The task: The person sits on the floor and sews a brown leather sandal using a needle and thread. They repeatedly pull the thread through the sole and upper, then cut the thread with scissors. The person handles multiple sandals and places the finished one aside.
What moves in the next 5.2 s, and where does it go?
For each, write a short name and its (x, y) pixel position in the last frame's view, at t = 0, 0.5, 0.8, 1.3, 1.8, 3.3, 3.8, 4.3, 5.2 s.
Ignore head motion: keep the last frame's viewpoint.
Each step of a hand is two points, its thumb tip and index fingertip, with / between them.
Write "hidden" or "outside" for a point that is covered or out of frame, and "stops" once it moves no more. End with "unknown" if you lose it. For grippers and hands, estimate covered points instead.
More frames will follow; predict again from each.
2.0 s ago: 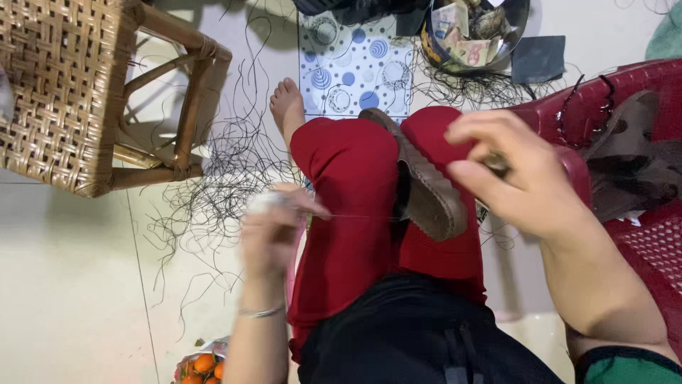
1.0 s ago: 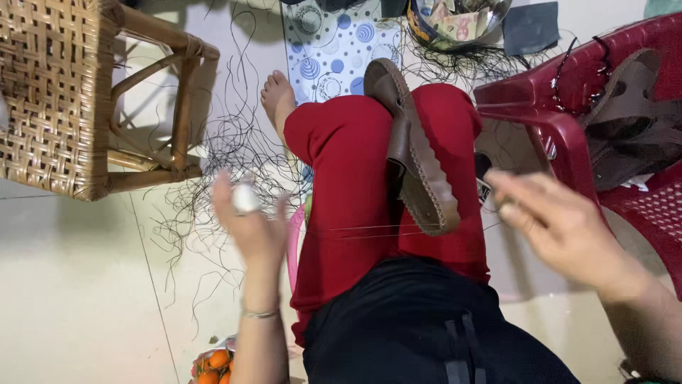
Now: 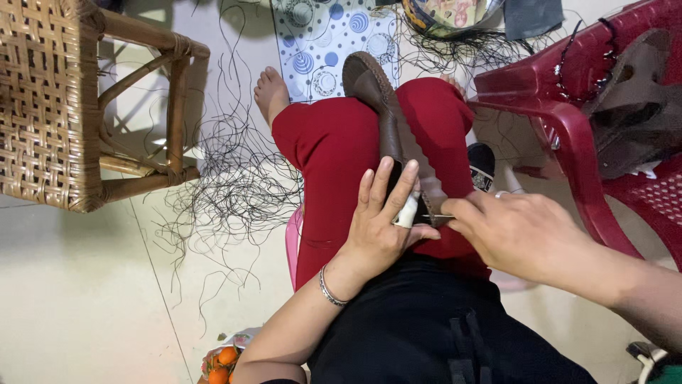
sewing awl: (441, 217) (439, 218) (440, 221) (541, 214) (516, 252) hidden hidden (492, 212) (440, 218)
black sewing thread: (322, 242) (334, 249) (330, 242) (472, 220) (463, 248) (395, 220) (343, 215) (330, 205) (398, 230)
left hand: (443, 233)/(418, 188) (441, 278)/(437, 272) (420, 234)/(423, 208) (430, 226)/(428, 186) (391, 213)/(389, 211) (374, 198)/(363, 181) (189, 218)/(184, 221) (442, 272)/(412, 189) (376, 233)/(380, 225)
right hand: (457, 224)/(450, 203) (466, 228)/(452, 213) (450, 230)/(449, 210) (520, 238)/(495, 194) (481, 264)/(451, 262) (486, 194)/(476, 226) (503, 237)/(455, 205) (507, 231)/(451, 210) (459, 230)/(452, 209)

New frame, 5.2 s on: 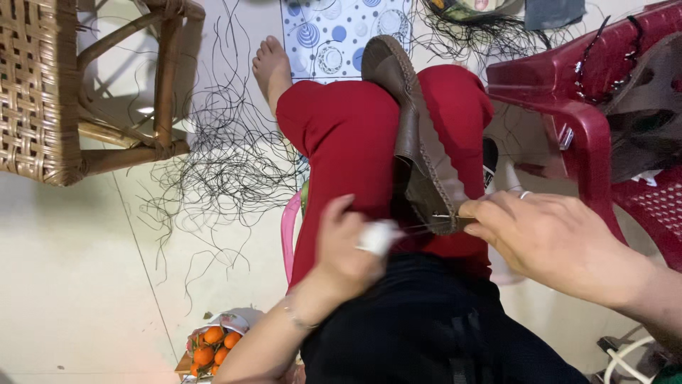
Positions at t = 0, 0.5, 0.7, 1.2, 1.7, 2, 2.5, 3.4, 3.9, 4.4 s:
sewing awl: (452, 218) (452, 218) (481, 220) (555, 222) (542, 227) (532, 231) (493, 251) (524, 223) (522, 227) (495, 215)
black sewing thread: (410, 229) (352, 211) (351, 212) (342, 214) (341, 217) (466, 222) (432, 235) (386, 207) (369, 209) (360, 209)
left hand: (383, 229)/(387, 221) (425, 222)/(423, 225) (447, 266)/(442, 252) (438, 219)/(441, 186) (427, 205)/(432, 184) (432, 208)/(429, 181) (425, 222)/(421, 186) (255, 165)/(287, 159) (445, 248)/(431, 206) (236, 173)/(216, 178)
right hand: (471, 232)/(466, 210) (467, 235)/(463, 208) (475, 230)/(466, 208) (558, 244)/(502, 205) (534, 245)/(524, 267) (495, 227)/(490, 231) (456, 249)/(443, 235) (485, 232)/(472, 230) (477, 230)/(469, 232) (495, 233)/(459, 202)

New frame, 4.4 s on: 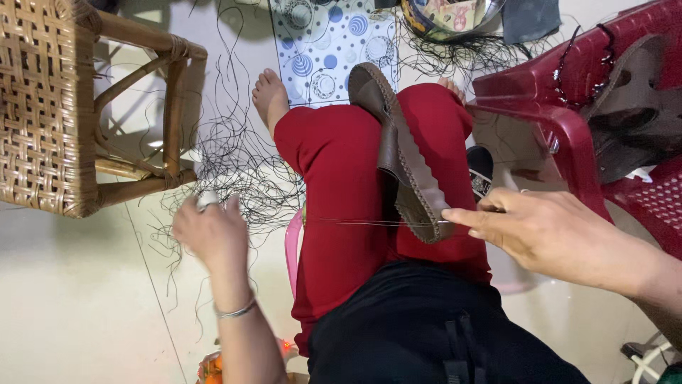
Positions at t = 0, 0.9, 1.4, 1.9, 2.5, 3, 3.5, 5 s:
brown leather sandal: (403, 153) (397, 137) (399, 149) (401, 148) (401, 143) (403, 143) (408, 151) (497, 115)
sewing awl: (480, 217) (432, 219) (435, 220) (493, 194) (485, 212) (511, 205) hidden (475, 223)
black sewing thread: (357, 222) (322, 218) (403, 226) (466, 214) (466, 198) (468, 213) (463, 215) (406, 231)
left hand: (236, 195)/(218, 200) (441, 243)/(415, 183) (409, 229)/(409, 216) (445, 240)/(414, 186) (446, 203)/(440, 184) (463, 229)/(443, 177) (391, 232)/(381, 195) (375, 288)/(365, 287)
right hand: (482, 234)/(445, 207) (454, 228)/(453, 214) (449, 229)/(447, 210) (511, 217)/(486, 181) (485, 189)/(459, 192) (513, 193)/(502, 216) (665, 151)/(671, 140) (451, 195)/(470, 176)

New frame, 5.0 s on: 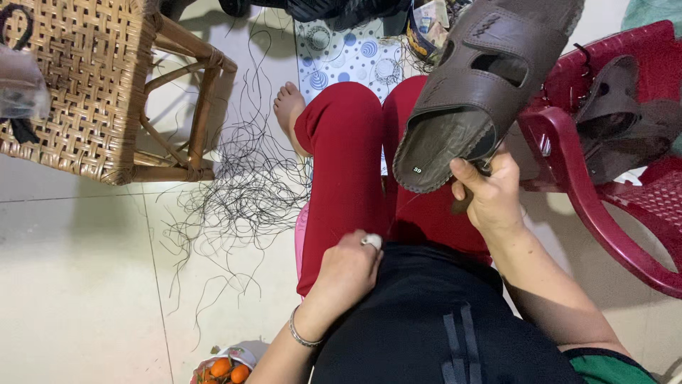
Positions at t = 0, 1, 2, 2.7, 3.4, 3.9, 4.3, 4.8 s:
brown leather sandal: (485, 83) (485, 100) (462, 117) (407, 146) (400, 149) (393, 152) (399, 151) (401, 149)
sewing awl: (472, 183) (473, 189) hidden (455, 158) (457, 217) (428, 221) (430, 222) (424, 213)
black sewing thread: (410, 205) (414, 218) (438, 229) (361, 221) (350, 199) stops
left hand: (381, 253)/(372, 256) (367, 197)/(406, 184) (393, 206)/(434, 223) (253, 261)/(265, 251) (434, 231)/(396, 237) (418, 235)/(385, 244) (417, 227)/(391, 236) (417, 230)/(389, 238)
right hand: (450, 158)/(466, 143) (449, 175)/(464, 162) (455, 177)/(465, 168) (428, 158)/(426, 131) (461, 222)/(443, 205) (438, 226)/(416, 218) (449, 230)/(420, 213) (432, 221)/(416, 209)

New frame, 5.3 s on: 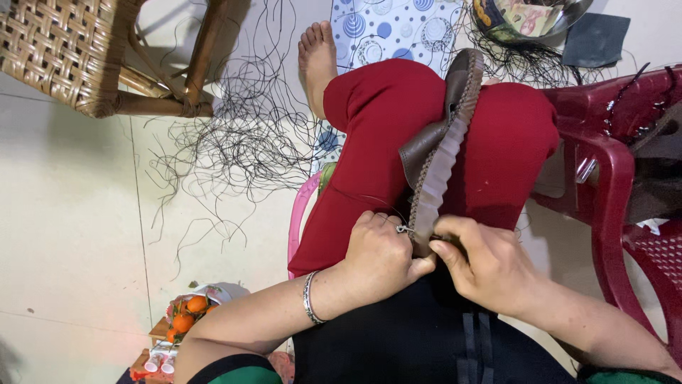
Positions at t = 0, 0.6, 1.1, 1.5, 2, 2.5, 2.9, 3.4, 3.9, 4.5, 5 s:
brown leather sandal: (441, 151) (444, 169) (440, 163) (448, 166) (446, 173) (444, 156) (438, 152) (445, 172) (445, 172) (444, 173) (440, 166)
sewing awl: (442, 238) (476, 259) (470, 255) (465, 257) (482, 267) (470, 273) (486, 268) (506, 261) (494, 269) (457, 267) (455, 265)
black sewing thread: (373, 198) (414, 265) (432, 253) (380, 224) (480, 268) (460, 269) (443, 266) (419, 261) (396, 250) (370, 237) (359, 230)
left hand: (438, 256)/(403, 247) (402, 269)/(401, 272) (420, 263)/(424, 255) (441, 282)/(454, 256) (453, 277)/(460, 264) (459, 273)/(472, 213) (461, 283)/(461, 209) (418, 282)/(409, 285) (265, 283)/(266, 275) (441, 290)/(393, 283) (443, 277)/(405, 272)
right hand: (437, 243)/(435, 228) (455, 264)/(462, 228) (455, 265)/(459, 228) (454, 266)/(455, 233) (485, 275)/(459, 237) (475, 289)/(463, 252) (596, 284)/(599, 243) (499, 268)/(490, 241) (484, 272)/(472, 244) (466, 282)/(450, 259) (464, 272)/(448, 256)

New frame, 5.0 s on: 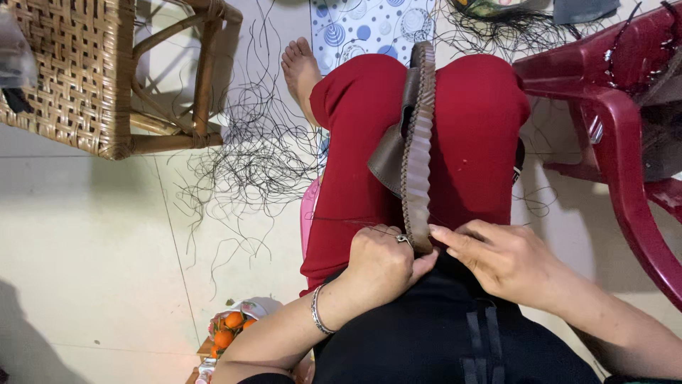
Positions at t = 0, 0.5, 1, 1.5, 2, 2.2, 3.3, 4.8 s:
sewing awl: (442, 241) (430, 234) (458, 240) (449, 238) (456, 244) (457, 242) (469, 228) (496, 247)
black sewing thread: (350, 222) (340, 224) (401, 247) (403, 234) (358, 228) (372, 229) (444, 235) hidden
left hand: (437, 257)/(400, 257) (431, 257)/(398, 258) (392, 258)/(391, 255) (399, 241)/(399, 224) (417, 249)/(416, 217) (406, 237)/(400, 211) (446, 260)/(424, 188) (451, 258)/(420, 180)
right hand: (452, 247)/(434, 233) (430, 241)/(423, 224) (444, 253)/(443, 219) (444, 250)/(440, 222) (464, 252)/(438, 222) (482, 252)/(457, 217) (478, 231)/(455, 216) (458, 254)/(460, 211)

